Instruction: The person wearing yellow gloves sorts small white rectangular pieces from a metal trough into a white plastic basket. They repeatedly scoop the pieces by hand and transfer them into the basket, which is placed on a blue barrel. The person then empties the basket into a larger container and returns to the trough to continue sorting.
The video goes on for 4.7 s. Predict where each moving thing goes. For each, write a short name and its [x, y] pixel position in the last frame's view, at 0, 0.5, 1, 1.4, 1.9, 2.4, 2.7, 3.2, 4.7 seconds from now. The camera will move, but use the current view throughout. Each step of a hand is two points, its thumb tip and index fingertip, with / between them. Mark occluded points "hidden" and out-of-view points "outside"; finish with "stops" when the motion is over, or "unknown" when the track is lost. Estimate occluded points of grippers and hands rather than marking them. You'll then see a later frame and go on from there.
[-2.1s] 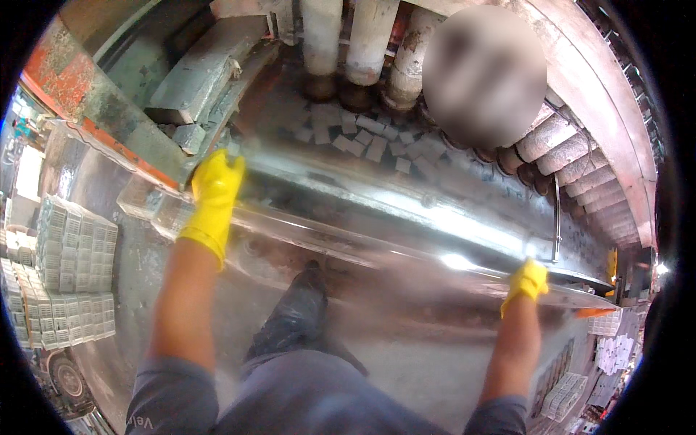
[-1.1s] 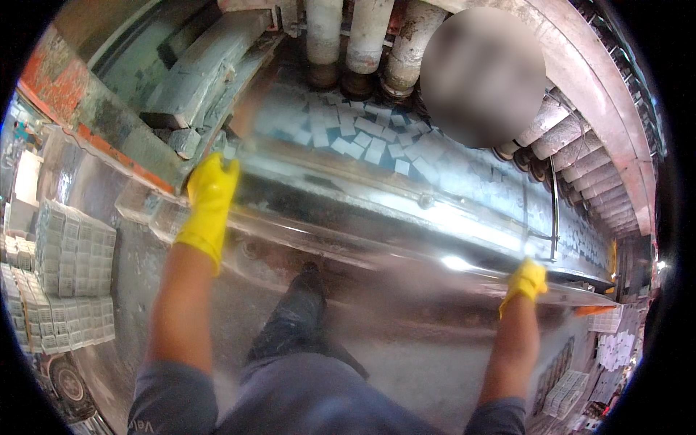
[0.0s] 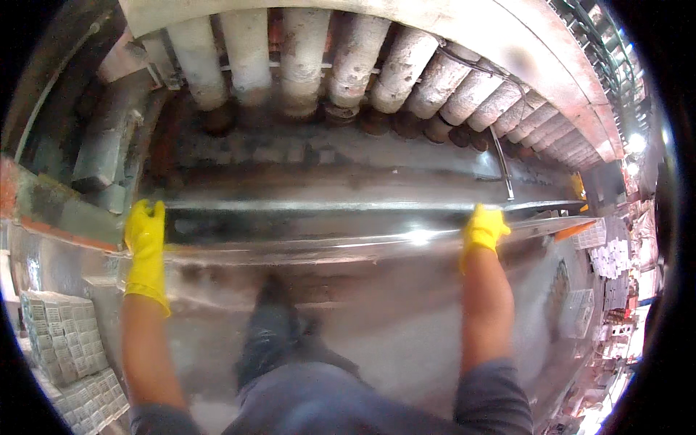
left hand: [157, 204]/[143, 202] [160, 189]/[146, 189] [160, 166]/[146, 166] [165, 149]/[153, 149] [157, 164]/[143, 164] [155, 185]/[145, 188] [153, 195]/[142, 196] [153, 214]/[140, 213] [164, 240]/[150, 239]
right hand: [474, 208]/[484, 213] [468, 206]/[481, 203] [468, 183]/[470, 183] [469, 183]/[471, 181] [466, 188]/[468, 186] [472, 198]/[477, 200] [468, 197]/[481, 204] [466, 208]/[476, 214] [477, 243]/[481, 234]

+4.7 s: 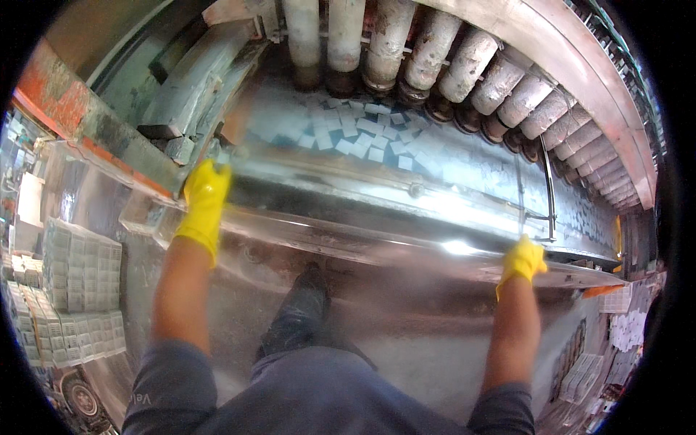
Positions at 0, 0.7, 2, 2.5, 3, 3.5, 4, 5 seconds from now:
left hand: [225, 163]/[211, 162] [226, 145]/[211, 142] [237, 101]/[224, 102] [262, 154]/[243, 128] [230, 337]/[226, 326] [283, 264]/[275, 249] [227, 285]/[222, 276] [369, 330]/[356, 324]
right hand: [516, 252]/[522, 244] [526, 230]/[526, 227] [527, 186]/[533, 197] [465, 250]/[471, 244] [421, 319]/[422, 308] [406, 338]/[406, 333] [347, 407]/[351, 411] [381, 434]/[380, 431]

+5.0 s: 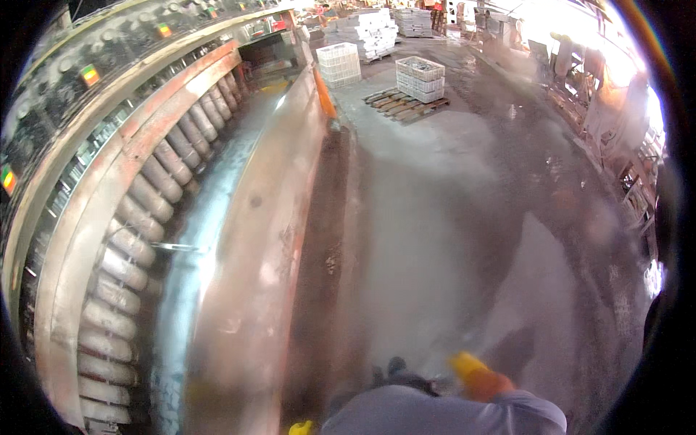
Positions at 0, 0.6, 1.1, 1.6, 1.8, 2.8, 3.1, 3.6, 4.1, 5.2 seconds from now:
left hand: [308, 411]/[307, 417] [322, 316]/[316, 321] [343, 221]/[340, 218] [349, 189]/[345, 192] [336, 191]/[333, 196] [342, 165]/[338, 171] [352, 154]/[350, 160] [336, 103]/[333, 108] [347, 114]/[344, 120] [289, 79]/[281, 81]
right hand: [445, 364]/[447, 360] [429, 307]/[433, 305] [436, 313]/[443, 322] [434, 203]/[440, 211] [422, 170]/[424, 180] [427, 141]/[430, 144] [410, 105]/[411, 110] [414, 119]/[415, 122] [407, 100]/[408, 102] [372, 80]/[374, 83]

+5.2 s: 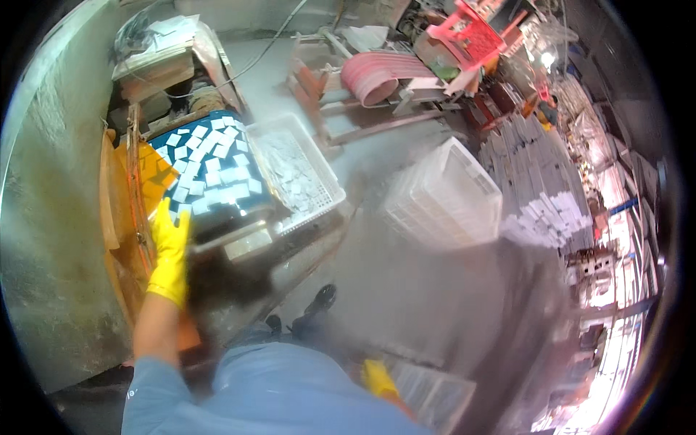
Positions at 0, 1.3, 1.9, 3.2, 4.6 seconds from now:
bunch of small white tiles: [209, 166] [198, 180] [195, 186] [216, 179] hidden
left hand: [183, 216]/[163, 202] [194, 188]/[168, 201] [189, 193]/[166, 207] [187, 191]/[168, 198] [211, 189]/[194, 201]
right hand: [363, 360]/[360, 361] [176, 157]/[164, 151] [180, 162]/[164, 153] [182, 169]/[161, 158] [229, 140]/[213, 136]

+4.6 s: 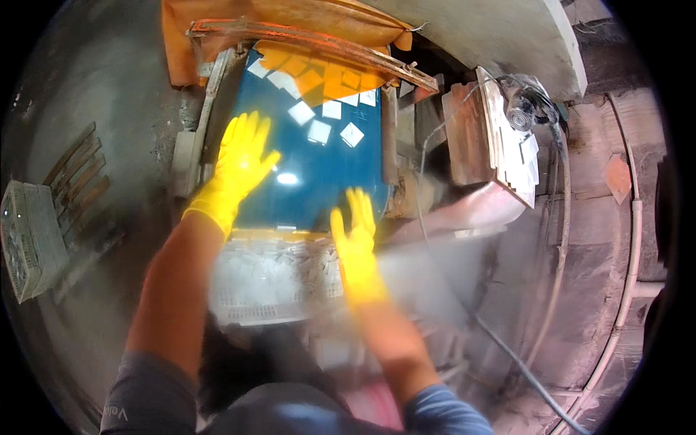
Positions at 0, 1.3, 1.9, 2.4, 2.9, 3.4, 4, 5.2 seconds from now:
yellow plastic sheet: [272, 235] [272, 235] [272, 235] [272, 235] [272, 235] [290, 231] [292, 263] [419, 377]
bunch of small white tiles: [318, 103] [303, 93] [318, 101] [307, 148] hidden hidden hidden hidden
left hand: [272, 155]/[266, 124] [277, 154]/[270, 121] [300, 67]/[298, 41] [293, 126]/[289, 94] [272, 282]/[266, 252] [248, 232]/[240, 217] [243, 265]/[232, 250] [182, 286]/[184, 275]
right hand: [334, 211]/[351, 191] [343, 78]/[365, 65] [338, 81]/[362, 64] [325, 131]/[341, 107] [295, 267]/[307, 242] [338, 236]/[344, 227] [354, 271]/[358, 261] [391, 399]/[387, 394]

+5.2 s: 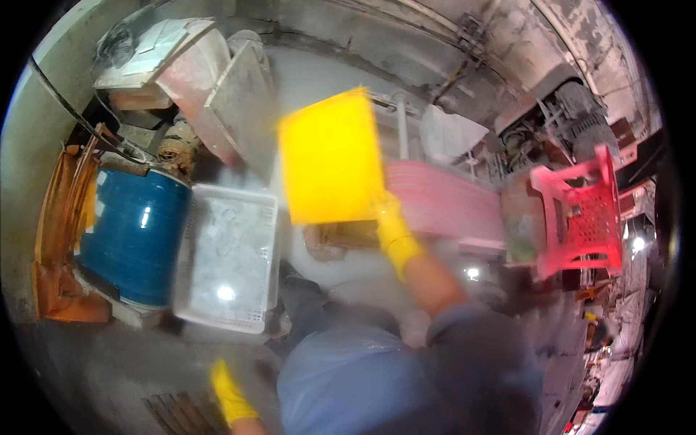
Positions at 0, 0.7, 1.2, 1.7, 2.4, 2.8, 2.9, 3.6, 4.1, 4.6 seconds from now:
yellow plastic sheet: [329, 159] [430, 195] [415, 208] [401, 221] [401, 221] [401, 221] [401, 221] [401, 221] [401, 221] hidden
white plastic basket: [228, 258] [228, 258] [228, 258] [228, 258] [228, 258] [228, 258] [228, 258] [228, 258] [244, 266] [245, 262]
left hand: [216, 349]/[216, 345] [260, 360]/[257, 362] [249, 341]/[248, 346] [216, 313]/[218, 315] [220, 302]/[221, 304] [218, 323]/[221, 323] [223, 332]/[225, 331] [266, 321]/[262, 326] [277, 338]/[270, 346] [271, 339]/[271, 343]
right hand: [375, 191]/[372, 193] [357, 227]/[357, 234] [110, 256]/[99, 242] [106, 253]/[97, 245] [104, 264]/[96, 241] [107, 260]/[97, 247] [108, 263]/[97, 254] [140, 287]/[124, 280] [233, 192]/[234, 185] [229, 193]/[236, 191]

